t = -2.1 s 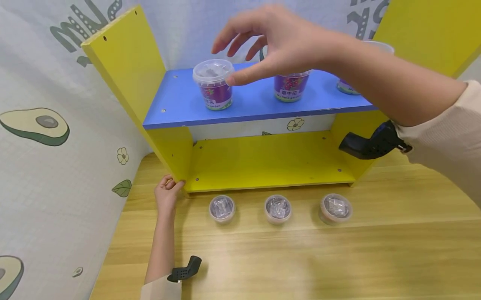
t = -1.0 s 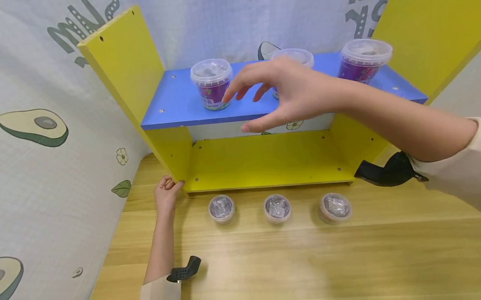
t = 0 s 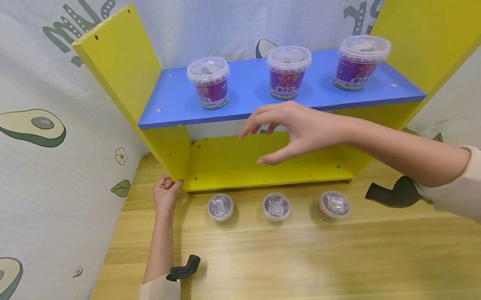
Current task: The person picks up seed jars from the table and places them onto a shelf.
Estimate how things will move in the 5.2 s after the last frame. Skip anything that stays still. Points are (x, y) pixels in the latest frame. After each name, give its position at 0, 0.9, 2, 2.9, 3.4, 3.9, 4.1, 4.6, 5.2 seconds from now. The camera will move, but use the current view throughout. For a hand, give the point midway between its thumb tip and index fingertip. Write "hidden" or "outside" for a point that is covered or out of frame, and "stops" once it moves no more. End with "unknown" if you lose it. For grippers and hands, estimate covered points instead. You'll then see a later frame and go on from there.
right hand: (260, 150) (276, 169) (304, 189) (318, 195) (324, 202) (330, 207) (331, 208) stops

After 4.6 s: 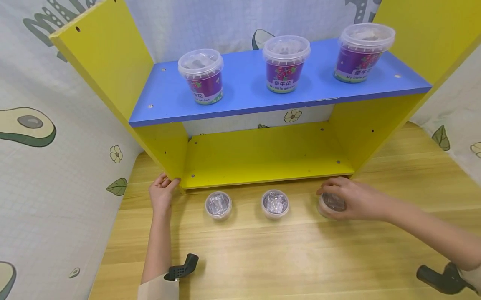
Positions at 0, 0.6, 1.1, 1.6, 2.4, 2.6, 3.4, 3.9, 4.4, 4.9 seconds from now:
small orange seed jar with clear lid: (332, 203) (332, 202) (333, 202) (337, 195) (342, 187) (344, 181) (340, 167) (339, 160) (332, 150) (326, 146)
right hand: (333, 206) (333, 207) (334, 205) (339, 198) (343, 190) (344, 186) (342, 170) (340, 163) (333, 151) (329, 148)

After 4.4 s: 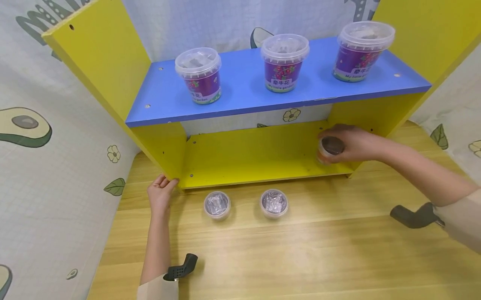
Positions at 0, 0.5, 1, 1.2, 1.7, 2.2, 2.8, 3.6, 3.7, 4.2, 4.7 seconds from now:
right hand: (332, 151) (328, 147) (329, 146) (329, 147) (328, 146) (328, 144) (324, 142) (324, 148) (325, 149) (329, 161) (332, 183)

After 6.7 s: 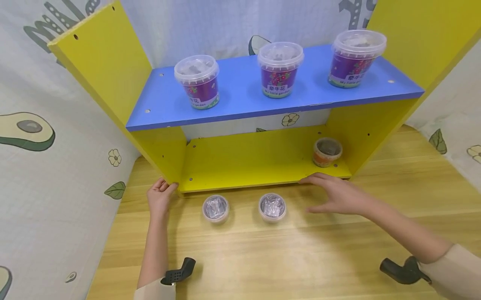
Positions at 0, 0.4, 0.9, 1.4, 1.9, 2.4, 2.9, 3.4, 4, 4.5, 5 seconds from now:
small orange seed jar with clear lid: (272, 208) (272, 208) (272, 208) (270, 209) (277, 204) (287, 194) (289, 187) (291, 182) (294, 179) (292, 176) (289, 171)
right hand: (312, 198) (290, 202) (272, 208) (271, 213) (279, 208) (286, 197) (289, 189) (292, 183) (294, 180) (292, 177) (289, 172)

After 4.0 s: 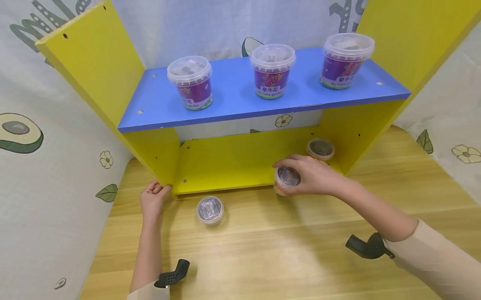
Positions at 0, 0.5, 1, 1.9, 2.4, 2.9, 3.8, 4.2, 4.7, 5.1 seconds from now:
small orange seed jar with clear lid: (287, 179) (285, 176) (283, 171) (273, 159) stops
right hand: (288, 180) (285, 177) (282, 172) (276, 160) (271, 158) (272, 158) (270, 152) (272, 147) (276, 159) (278, 170)

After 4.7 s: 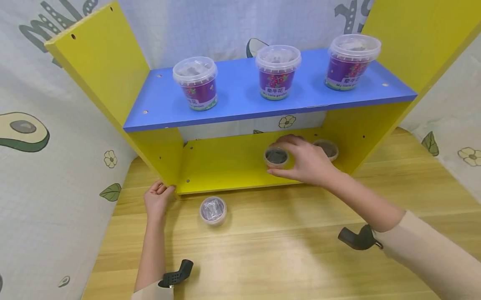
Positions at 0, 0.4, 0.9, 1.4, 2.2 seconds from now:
right hand: (280, 160) (282, 171) (279, 181) (276, 189) (274, 195)

